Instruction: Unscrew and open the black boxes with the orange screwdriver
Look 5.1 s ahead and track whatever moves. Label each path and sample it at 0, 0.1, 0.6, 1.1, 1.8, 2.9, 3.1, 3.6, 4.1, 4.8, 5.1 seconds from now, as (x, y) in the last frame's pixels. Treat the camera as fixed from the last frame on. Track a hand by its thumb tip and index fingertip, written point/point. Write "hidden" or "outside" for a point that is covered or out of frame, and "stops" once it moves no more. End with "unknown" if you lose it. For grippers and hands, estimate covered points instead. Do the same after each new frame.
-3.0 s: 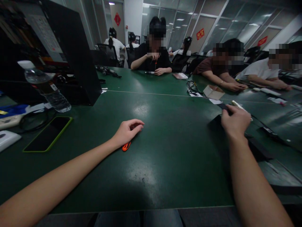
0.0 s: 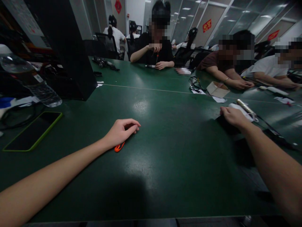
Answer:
flat black box lid: (228, 120) (229, 119) (229, 119) (233, 125) stops
black rectangular box: (245, 151) (245, 151) (245, 151) (245, 151) (181, 142) (137, 136) (137, 137) (139, 134) (139, 129) (136, 123) (136, 123)
orange and black screwdriver: (120, 146) (120, 146) (120, 146) (120, 146) (120, 146) (115, 170) (146, 167) (158, 128) (158, 129) (150, 135) (149, 133)
left hand: (138, 127)/(140, 127) (138, 127)/(140, 127) (138, 127)/(141, 128) (138, 127)/(140, 126) (139, 128)/(141, 120) (142, 132)/(145, 125) (142, 133)/(145, 125) (143, 137)/(138, 126) (142, 132)/(137, 115) (141, 126)/(144, 122) (141, 125)/(143, 124)
right hand: (222, 108)/(222, 114) (228, 107)/(228, 114) (222, 109)/(222, 114) (259, 111)/(257, 117) (184, 143)/(185, 137) (109, 194)/(102, 187) (115, 194)/(105, 189) (147, 132)/(149, 131) (145, 131)/(144, 128) (135, 134)/(136, 132) (135, 132)/(134, 131)

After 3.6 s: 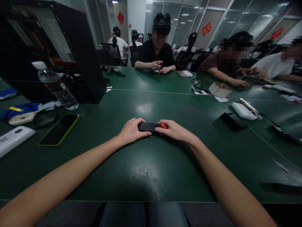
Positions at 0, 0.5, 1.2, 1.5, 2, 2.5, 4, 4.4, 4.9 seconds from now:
black rectangular box: (150, 128) (150, 122) (149, 117) (148, 118) (146, 120) (144, 118) (144, 114) stops
orange and black screwdriver: (165, 126) (165, 126) (158, 131) (157, 130) (155, 131) (156, 131) (171, 127) (176, 121) (173, 121)
left hand: (151, 134)/(146, 124) (151, 128)/(146, 114) (150, 122)/(152, 120) (150, 122)/(151, 122) (151, 124)/(150, 124) (150, 122)/(149, 123) (148, 121)/(148, 121) (149, 123)/(148, 118) (150, 124)/(148, 119)
right hand: (155, 129)/(156, 129) (153, 128)/(152, 126) (145, 129)/(145, 129) (145, 129)/(143, 128) (144, 132)/(141, 127) (145, 129)/(145, 132) (164, 109)/(162, 116) (175, 118)/(177, 115) (173, 121)/(174, 119)

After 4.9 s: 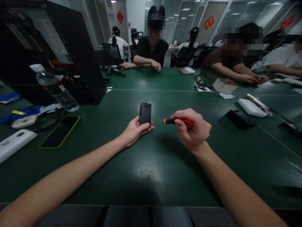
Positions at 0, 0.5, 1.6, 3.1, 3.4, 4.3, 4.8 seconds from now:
black rectangular box: (145, 115) (143, 114) (145, 116) (139, 114) (139, 114) (143, 116) (142, 115)
orange and black screwdriver: (175, 121) (173, 119) (176, 115) (167, 118) (167, 121) (169, 118) (168, 117)
left hand: (151, 124)/(149, 119) (150, 123)/(146, 118) (151, 125)/(148, 119) (143, 115)/(140, 117) (144, 116)/(142, 117) (147, 120)/(145, 119) (146, 119)/(143, 119)
right hand: (174, 121)/(175, 119) (173, 119)/(169, 117) (173, 113)/(178, 108) (165, 119)/(169, 113) (164, 121)/(169, 119) (166, 119)/(169, 116) (165, 119)/(167, 113)

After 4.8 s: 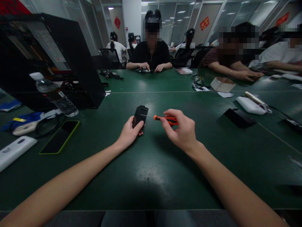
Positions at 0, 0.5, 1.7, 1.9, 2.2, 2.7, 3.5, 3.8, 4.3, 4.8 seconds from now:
black rectangular box: (140, 117) (141, 118) (141, 118) (140, 118) (140, 118) (141, 117) (149, 133) (148, 132) (150, 137) (150, 141)
orange and black screwdriver: (164, 119) (164, 119) (163, 119) (162, 121) (163, 119) (164, 119) (158, 119) (157, 120) (154, 122) (164, 116)
left hand: (144, 122)/(141, 122) (145, 123)/(142, 123) (144, 122)/(142, 122) (144, 122)/(142, 122) (144, 122)/(142, 122) (144, 122)/(142, 122) (146, 127)/(151, 129) (144, 127)/(148, 123) (151, 138)/(152, 126) (153, 142)/(158, 135)
right hand: (161, 121)/(163, 116) (160, 123)/(163, 119) (162, 124)/(161, 117) (160, 126)/(160, 119) (161, 122)/(163, 117) (163, 121)/(164, 115) (158, 123)/(156, 118) (156, 123)/(155, 120) (154, 123)/(153, 121) (160, 115)/(162, 116)

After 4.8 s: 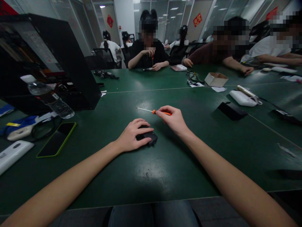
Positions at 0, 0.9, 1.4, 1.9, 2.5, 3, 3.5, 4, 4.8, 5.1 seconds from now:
black rectangular box: (147, 137) (142, 132) (142, 132) (142, 132) (142, 132) (142, 132) (142, 132) (142, 133) (142, 131) (141, 130)
orange and black screwdriver: (160, 113) (174, 115) (173, 115) (171, 116) (170, 115) (170, 114) (163, 119) (163, 119) (158, 122) (158, 122)
left hand: (150, 139)/(154, 132) (148, 134)/(144, 127) (148, 134)/(144, 128) (148, 134)/(143, 128) (147, 134)/(144, 127) (147, 133)/(143, 127) (148, 133)/(144, 127) (149, 137)/(145, 129) (147, 132)/(145, 126) (145, 135)/(144, 125)
right hand: (156, 112)/(157, 113) (176, 101)/(178, 111) (173, 104)/(175, 112) (173, 104)/(175, 111) (169, 106)/(174, 108) (168, 106)/(172, 108) (161, 109)/(164, 113) (161, 108)/(163, 114) (153, 121)/(160, 126) (154, 124)/(158, 125)

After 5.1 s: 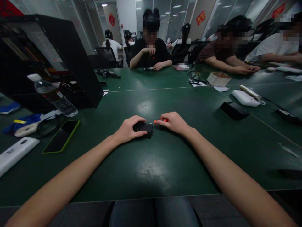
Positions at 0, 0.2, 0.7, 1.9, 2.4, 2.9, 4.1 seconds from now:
orange and black screwdriver: (160, 120) (160, 121) (165, 117) (164, 119) (159, 120) (160, 120) (164, 116)
left hand: (146, 133)/(146, 123) (140, 133)/(140, 121) (136, 129)/(138, 121) (138, 130)/(140, 123) (139, 129)/(141, 121) stops
right hand: (155, 122)/(160, 124) (156, 121)/(161, 123) (163, 114)/(168, 121) (161, 116)/(166, 122) (157, 117)/(160, 121) (156, 121)/(158, 123) (160, 118)/(160, 118)

